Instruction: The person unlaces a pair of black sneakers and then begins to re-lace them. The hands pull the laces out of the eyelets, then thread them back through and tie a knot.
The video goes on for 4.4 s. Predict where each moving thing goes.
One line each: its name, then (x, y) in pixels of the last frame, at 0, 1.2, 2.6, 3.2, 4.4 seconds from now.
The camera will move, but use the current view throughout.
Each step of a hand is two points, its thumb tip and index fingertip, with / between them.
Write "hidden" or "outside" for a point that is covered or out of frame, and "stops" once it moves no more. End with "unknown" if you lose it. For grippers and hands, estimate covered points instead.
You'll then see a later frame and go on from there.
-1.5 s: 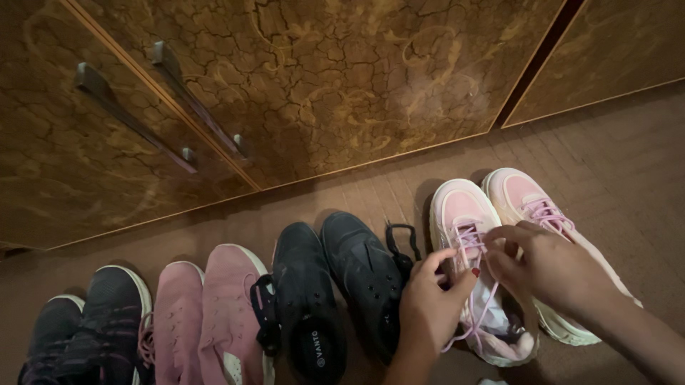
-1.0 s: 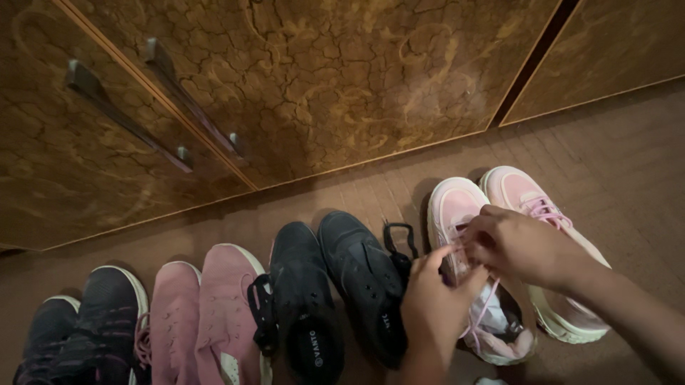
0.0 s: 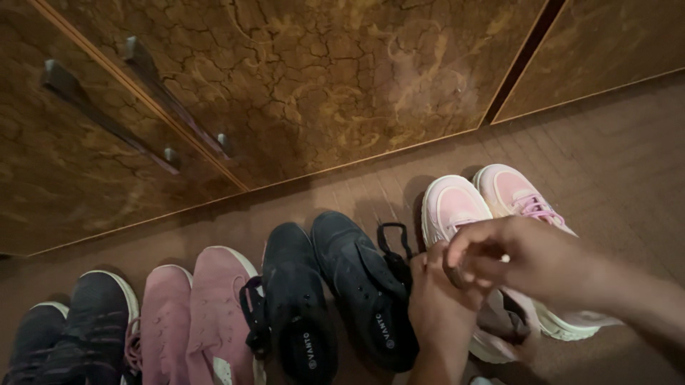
light pink sneaker with white sole: (475, 269) (474, 271) (474, 272) (469, 268) (462, 259)
pink shoelace: (462, 231) (448, 255) (462, 249) (427, 248) (443, 244)
left hand: (496, 277)/(453, 245) (481, 271)/(452, 248) (443, 255)/(447, 259) (473, 251)/(461, 242) (515, 279)/(491, 254)
right hand: (466, 265)/(452, 266) (477, 257)/(464, 229) (512, 251)/(521, 247) (476, 272)/(485, 238) (491, 260)/(483, 232)

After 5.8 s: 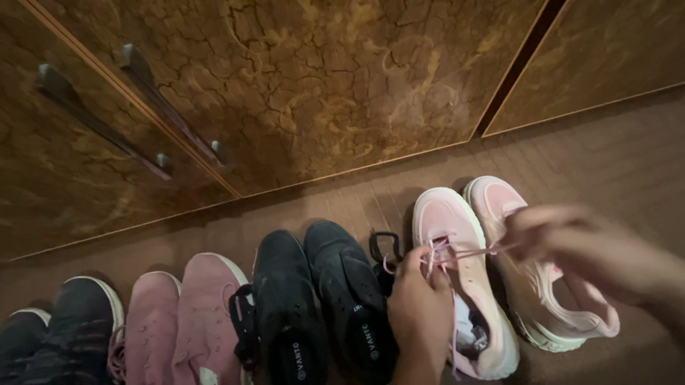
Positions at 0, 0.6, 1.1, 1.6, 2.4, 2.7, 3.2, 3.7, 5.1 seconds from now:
light pink sneaker with white sole: (461, 283) (452, 281) (440, 282) (448, 281) (458, 283) (459, 286) (457, 284) (460, 284) (453, 283)
pink shoelace: (454, 255) (479, 254) (431, 251) (451, 259) (451, 254) (451, 264) (434, 264) (435, 225) (437, 240)
left hand: (438, 268)/(425, 249) (433, 267)/(423, 271) (431, 269)/(418, 268) (443, 271)/(402, 239) (458, 259)/(424, 226) (464, 260)/(426, 230) (467, 263)/(426, 231) (463, 265)/(426, 238) (432, 263)/(422, 252)
right hand: (516, 253)/(500, 254) (559, 250)/(552, 244) (448, 272)/(438, 262) (476, 246)/(476, 226) (441, 260)/(450, 258) (446, 247)/(440, 254) (463, 246)/(452, 231) (454, 175)/(433, 173) (470, 276)/(478, 280)

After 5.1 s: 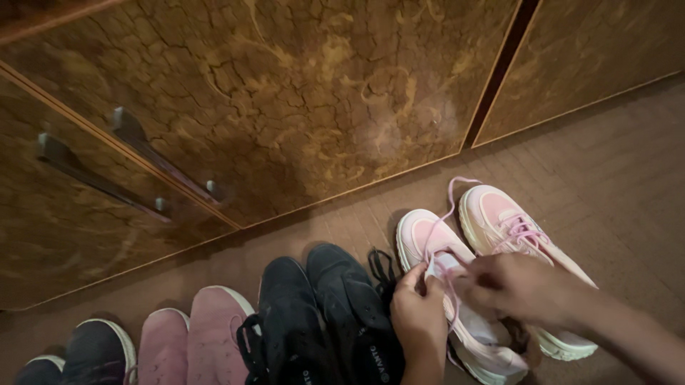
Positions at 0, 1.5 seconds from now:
left hand: (433, 278)/(423, 267) (452, 275)/(434, 264)
right hand: (472, 289)/(481, 292) (448, 264)/(444, 245)

